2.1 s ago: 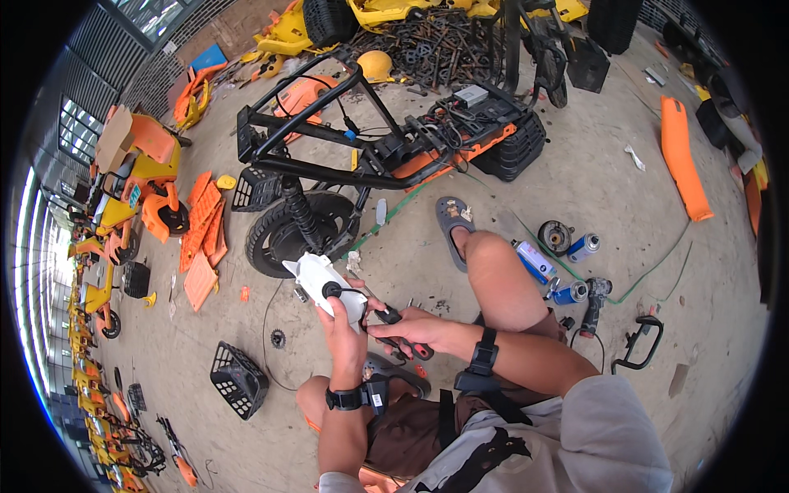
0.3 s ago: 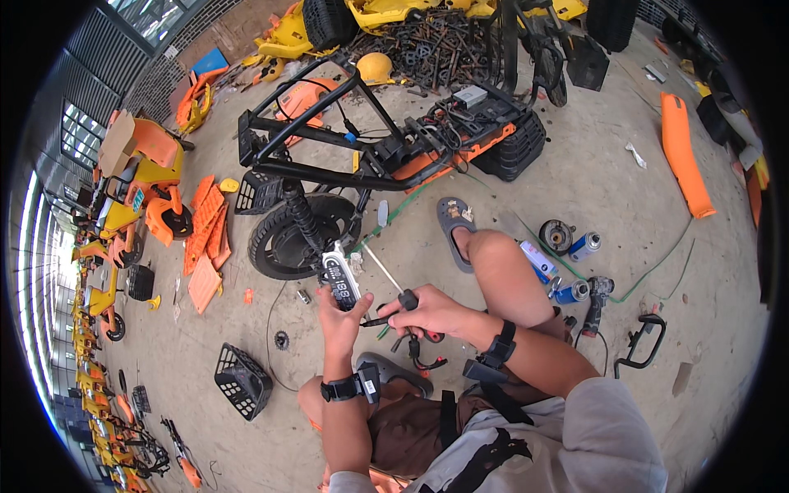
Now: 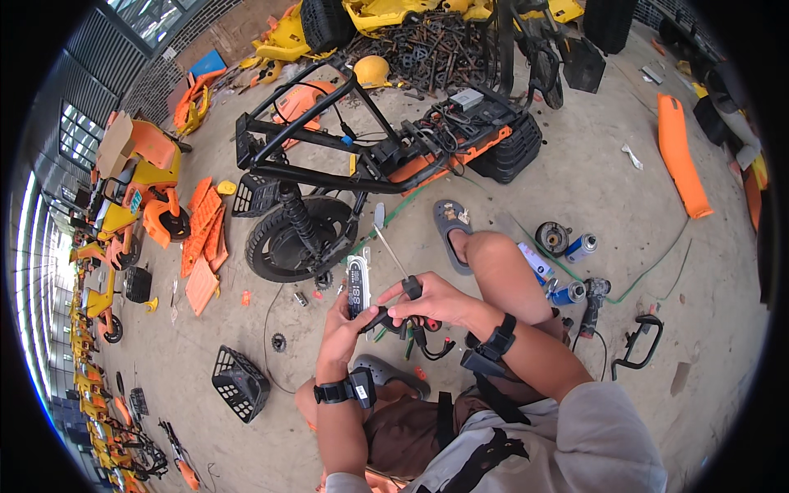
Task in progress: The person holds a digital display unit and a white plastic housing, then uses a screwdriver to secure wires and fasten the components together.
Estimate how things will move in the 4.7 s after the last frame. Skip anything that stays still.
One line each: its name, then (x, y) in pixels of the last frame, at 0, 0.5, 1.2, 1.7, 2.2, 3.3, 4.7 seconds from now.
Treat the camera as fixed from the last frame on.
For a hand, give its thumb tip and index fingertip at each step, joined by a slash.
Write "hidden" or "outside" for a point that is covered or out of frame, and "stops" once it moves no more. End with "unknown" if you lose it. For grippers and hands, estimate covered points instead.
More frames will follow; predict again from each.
digital display unit with white housing and cable: (356, 286) (354, 293) (360, 289) (337, 284) (354, 283) (359, 270) (370, 262)
screwdriver with red and black handle: (407, 279) (401, 291) (418, 269) (435, 267) (388, 308) (426, 268) (434, 263)
left hand: (375, 305)/(366, 290) (371, 318)/(360, 290) (385, 316)/(356, 285) (364, 297)/(345, 289) (343, 286)/(356, 274) (370, 300)/(363, 274) (370, 299)/(355, 273)
right hand: (393, 311)/(381, 302) (392, 321)/(387, 314) (401, 284)/(399, 285) (408, 275)/(407, 273) (376, 321)/(379, 301) (403, 272)/(399, 273) (409, 267)/(402, 265)

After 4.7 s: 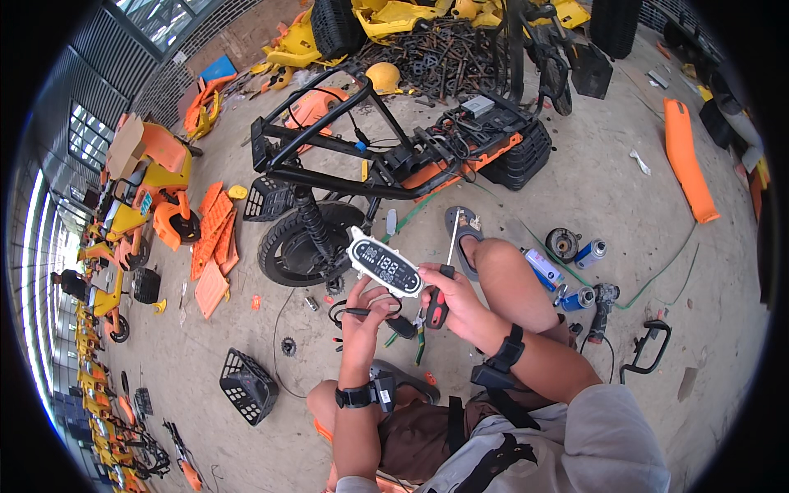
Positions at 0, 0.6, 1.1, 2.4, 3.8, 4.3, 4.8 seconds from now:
digital display unit with white housing and cable: (385, 266) (406, 242) (391, 273) (389, 288) (382, 284) (354, 286) (357, 287)
screwdriver with red and black handle: (448, 267) (451, 272) (445, 276) (438, 294) (437, 277) (419, 295) (414, 295)
left hand: (383, 303)/(369, 277) (400, 313)/(430, 343) (370, 294)/(376, 291) (387, 292)/(395, 300) (392, 322)/(397, 308) (372, 322)/(364, 280) (376, 310)/(358, 281)
right hand: (423, 272)/(416, 270) (437, 259)/(431, 258) (426, 275)/(426, 275) (421, 291)/(424, 288) (416, 274)/(418, 285) (406, 302)/(404, 301) (398, 316)/(393, 302)

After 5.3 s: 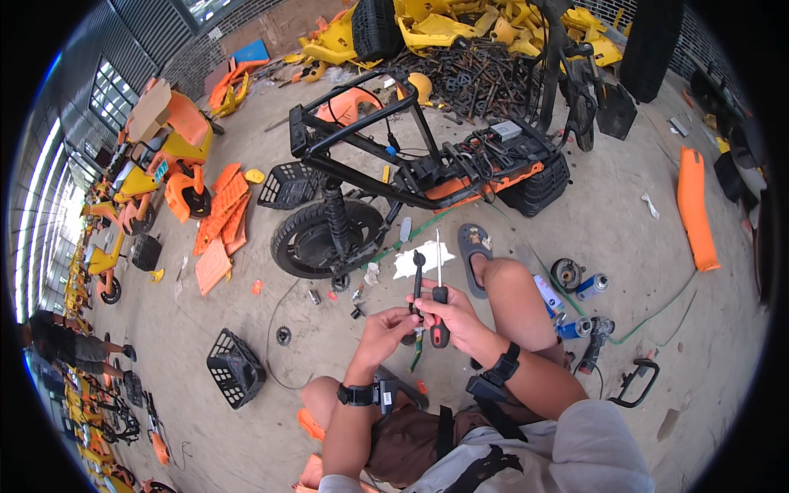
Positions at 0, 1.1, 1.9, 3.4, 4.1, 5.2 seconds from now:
digital display unit with white housing and cable: (422, 259) (389, 311) (404, 318) (418, 334) (426, 341) (425, 349)
screwdriver with red and black handle: (440, 288) (438, 292) (431, 320) (446, 292) (442, 294) (433, 310)
left hand: (416, 319)/(419, 312) (352, 300)/(355, 296) (362, 298)/(362, 288) (411, 323)/(413, 316) (415, 330)/(415, 321) (412, 335)/(418, 334)
right hand: (420, 301)/(416, 285) (421, 302)/(416, 294) (417, 337)/(406, 316) (427, 306)/(423, 299) (424, 311)/(420, 304) (424, 332)/(412, 324)

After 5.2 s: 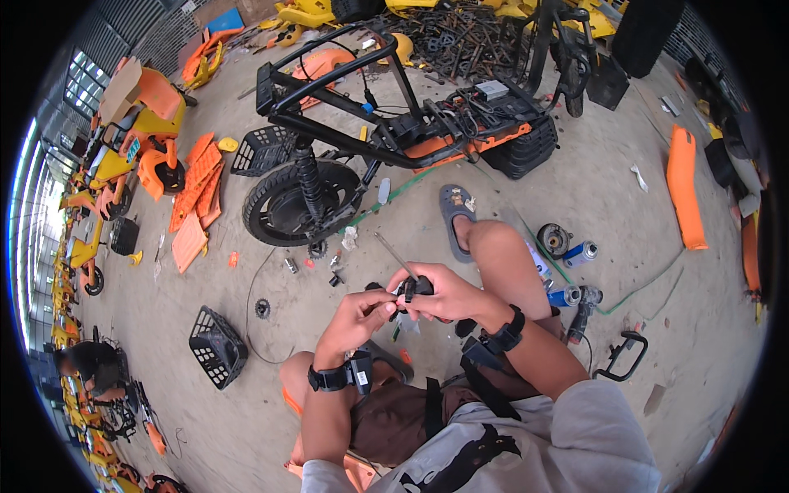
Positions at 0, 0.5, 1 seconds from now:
right hand: (406, 303)/(393, 293) (403, 289)/(398, 284) (404, 285)/(401, 283)

